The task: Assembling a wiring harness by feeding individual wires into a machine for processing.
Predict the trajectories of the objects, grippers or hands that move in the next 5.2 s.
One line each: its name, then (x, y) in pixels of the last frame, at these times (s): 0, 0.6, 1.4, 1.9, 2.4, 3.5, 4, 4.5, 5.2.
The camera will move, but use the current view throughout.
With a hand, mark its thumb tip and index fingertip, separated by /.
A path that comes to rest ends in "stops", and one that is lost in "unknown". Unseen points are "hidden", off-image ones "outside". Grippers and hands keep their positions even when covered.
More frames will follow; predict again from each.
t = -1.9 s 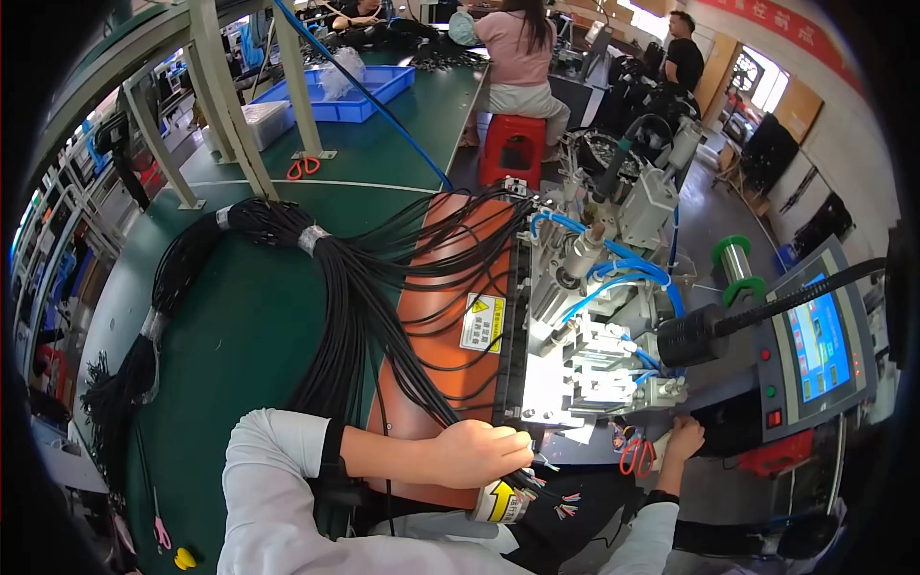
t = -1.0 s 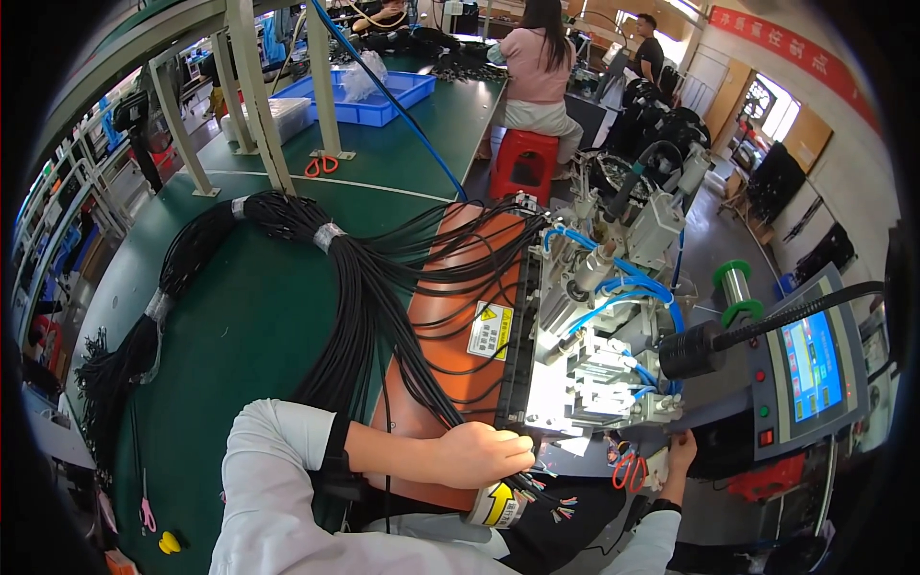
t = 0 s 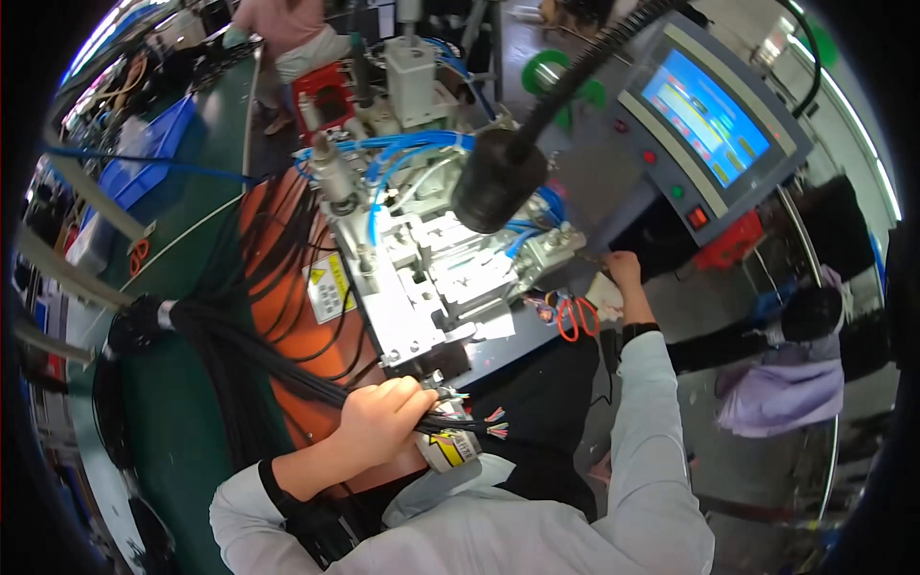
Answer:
bunch of black cables: (280, 368) (251, 406) (245, 420) (242, 426) (241, 427) (265, 388) (290, 364) (197, 479) (221, 422)
yellow rubber band: hidden hidden hidden hidden hidden hidden hidden (395, 431) (176, 270)
left hand: (432, 412)/(433, 400) (384, 457)/(390, 440) (373, 469)/(373, 461) (370, 473)/(369, 465) (367, 473)/(368, 465) (394, 431)/(397, 416) (432, 427)/(431, 411) (331, 519)/(330, 492) (152, 261)/(150, 259)
right hand: (604, 256)/(605, 263) (602, 272)/(609, 281) (606, 283)/(611, 281) (604, 280)/(606, 283) (596, 281)/(600, 283) (596, 265)/(601, 257) (610, 281)/(618, 266) (352, 510)/(347, 491) (317, 528)/(305, 528)

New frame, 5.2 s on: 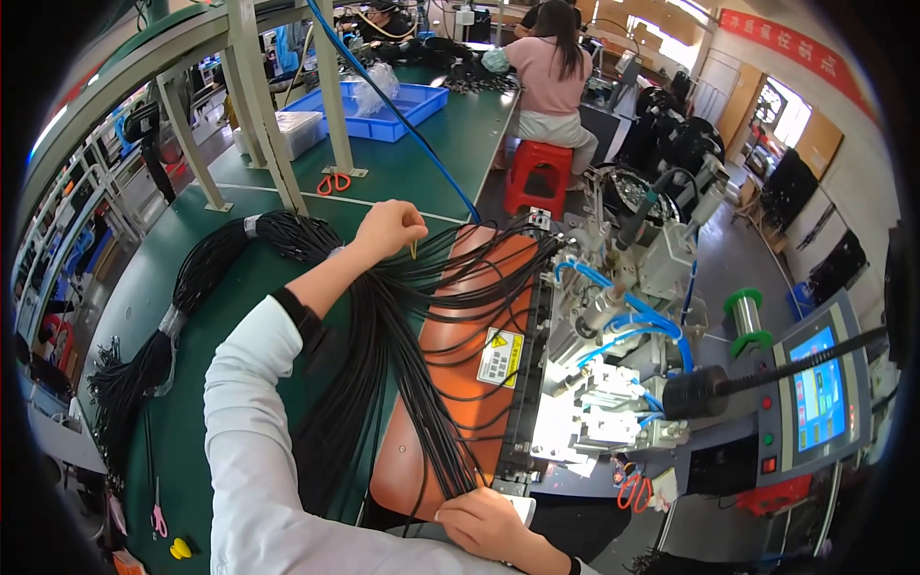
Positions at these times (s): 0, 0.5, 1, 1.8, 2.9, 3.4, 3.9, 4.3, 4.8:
bunch of black cables: (424, 402) (416, 363) (415, 354) (426, 329) (462, 416) (486, 410) (490, 410) (484, 409) (478, 411)
yellow rubber band: (414, 247) (424, 185) (425, 188) (429, 149) (440, 182) stops
black cable with colored wire ends: hidden hidden hidden hidden hidden (568, 486) (554, 466) (549, 467) (546, 458)
left hand: (421, 233)/(418, 229) (416, 173)/(416, 171) (416, 186)/(417, 179) (440, 155)/(436, 150) (489, 478)/(496, 475) (523, 475)/(538, 465) (536, 469)/(542, 457) (532, 470)/(540, 458) (522, 467)/(534, 460)
right hand: (445, 521)/(440, 516) (444, 476)/(444, 465) (444, 453)/(446, 443) (466, 415)/(468, 406) (609, 501)/(618, 498) (566, 488)/(580, 479) (540, 466)/(555, 463) (544, 466)/(560, 457) (548, 457)/(557, 460)

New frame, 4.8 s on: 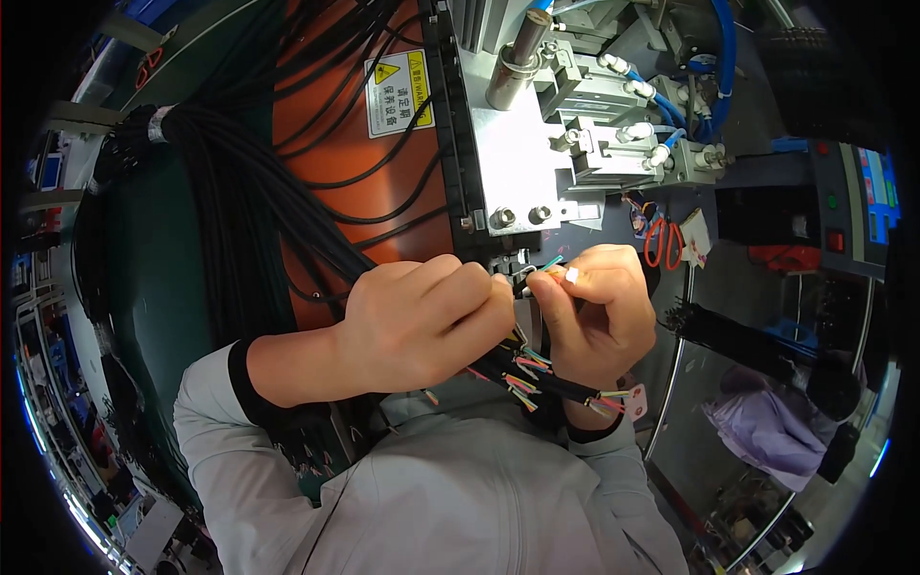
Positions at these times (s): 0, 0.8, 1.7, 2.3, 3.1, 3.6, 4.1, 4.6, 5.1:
bunch of black cables: (313, 227) (334, 236) (334, 235) (285, 216) (157, 276) (240, 224) (322, 218) (325, 215) (333, 222)
black cable with colored wire ends: (526, 280) (518, 268) (512, 249) (508, 249) hidden hidden hidden hidden hidden
black cable with colored wire ends: hidden hidden hidden hidden (504, 431) (512, 294) (538, 282) (514, 243) (515, 241)
left hand: (475, 312)/(496, 293) (482, 301)/(508, 277) (470, 290)/(497, 254) (459, 299)/(477, 261) (422, 448)/(465, 432) (471, 359)/(474, 338) (498, 320)/(519, 276) (472, 282)/(503, 250) (480, 274)/(486, 258)
right hand: (531, 276)/(556, 281) (537, 262)/(545, 265) (528, 244)/(532, 246) (532, 241)/(535, 246) (498, 422)/(514, 412) (526, 298)/(534, 290) (546, 289)/(558, 283) (522, 242)/(531, 242) (523, 244)/(531, 244)

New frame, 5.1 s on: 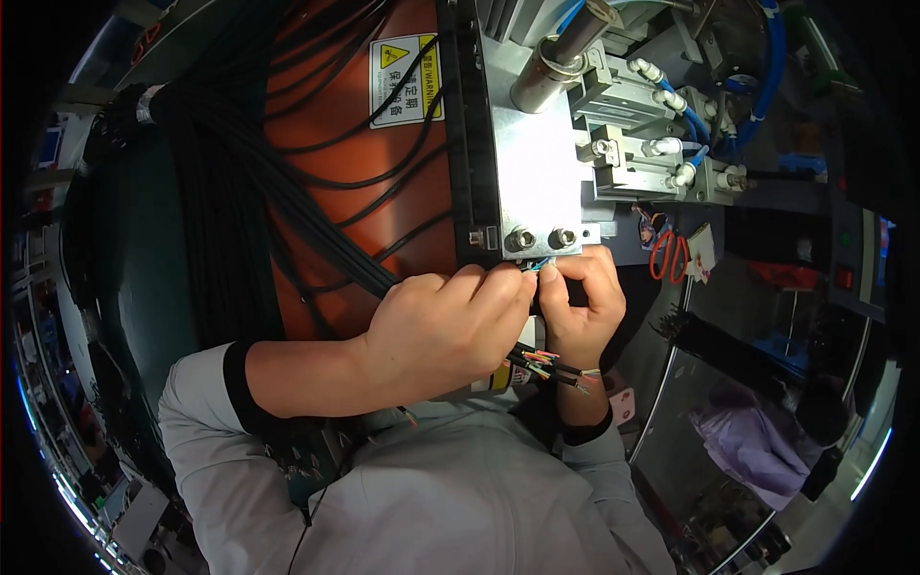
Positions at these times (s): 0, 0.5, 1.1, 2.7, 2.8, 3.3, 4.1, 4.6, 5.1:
bunch of black cables: (323, 233) (320, 239) (323, 224) (116, 346) (121, 330) (286, 249) (309, 253) (316, 249) (313, 245)
black cable with colored wire ends: hidden hidden hidden (570, 542) (569, 519) (553, 333) (542, 323) (531, 306) (523, 281)
left hand: (493, 303)/(502, 286) (495, 312)/(528, 283) (497, 307)/(537, 275) (514, 547)/(529, 556) (513, 532)/(528, 538) (508, 353)/(512, 346) (486, 345)/(524, 317) (482, 339)/(515, 314) (476, 327)/(499, 298)
right hand: (542, 268)/(552, 270) (549, 273)/(559, 273) (547, 263)/(555, 262) (554, 526)/(589, 536) (553, 504)/(583, 507) (551, 330)/(582, 340) (549, 323)/(569, 322) (549, 306)/(557, 307) (536, 279)/(545, 286)

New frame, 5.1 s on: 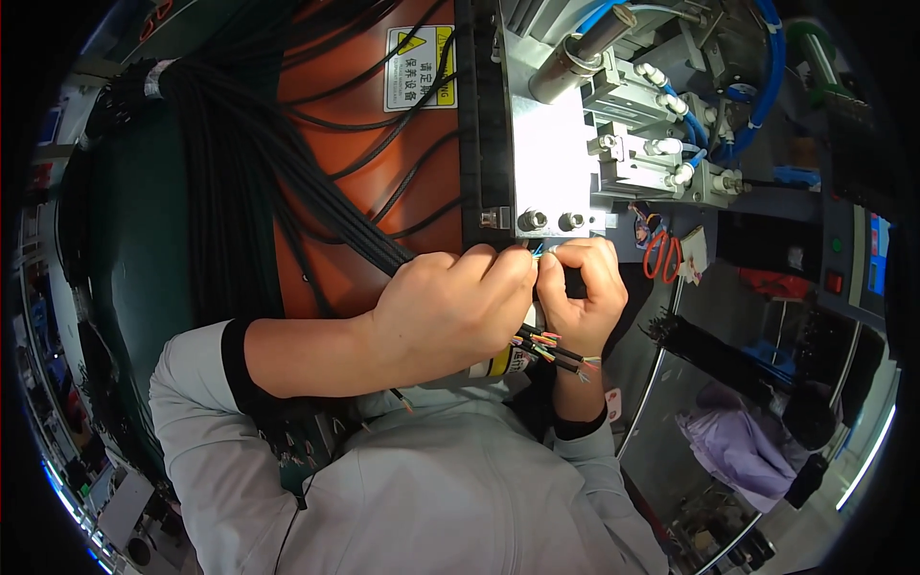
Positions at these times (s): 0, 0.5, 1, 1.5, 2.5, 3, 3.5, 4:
bunch of black cables: (333, 208) (350, 209) (342, 184) (222, 222) (347, 188) (351, 185) (353, 200) (346, 212)
black cable with colored wire ends: (536, 254) (549, 261) (563, 246) (561, 335) hidden hidden hidden hidden
black cable with colored wire ends: hidden hidden hidden hidden (603, 307) (599, 313) (583, 282) (551, 256)
left hand: (491, 296)/(514, 269) (505, 297)/(534, 267) (525, 281)/(527, 277) (484, 375)/(514, 344) (556, 316)/(587, 285) (560, 315)/(577, 294) (544, 312)/(553, 272) (502, 297)/(543, 267)
right hand: (547, 255)/(556, 261) (558, 259)/(570, 261) (565, 244)/(568, 251) (585, 306)/(606, 306) (573, 307)/(619, 289) (578, 318)/(629, 305) (593, 286)/(611, 288) (566, 257)/(572, 263)

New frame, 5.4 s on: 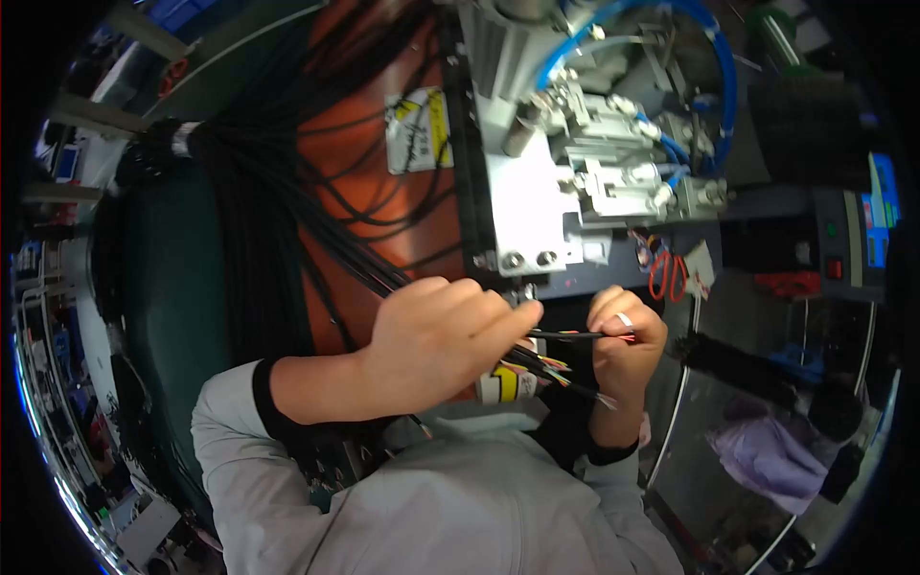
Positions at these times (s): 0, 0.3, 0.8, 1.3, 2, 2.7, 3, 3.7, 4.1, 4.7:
bunch of black cables: (349, 252) (374, 260) (370, 240) (362, 257) (372, 277) (412, 282) stops
black cable with colored wire ends: (568, 335) (525, 398) (498, 455) (523, 337) (532, 344) hidden hidden hidden hidden hidden
left hand: (505, 333)/(521, 307) (494, 432)/(498, 404) (458, 481)/(451, 474) (474, 376)/(495, 350) (464, 395)/(493, 359) outside outside outside outside outside
right hand: (579, 362)/(599, 343) (535, 392)/(558, 386) (515, 440)/(540, 435) (533, 338)/(553, 338) (565, 346)/(574, 343) (771, 470)/(767, 470) (776, 439)/(772, 439) (766, 431)/(765, 427) (765, 370)/(764, 374) (771, 355)/(767, 363)

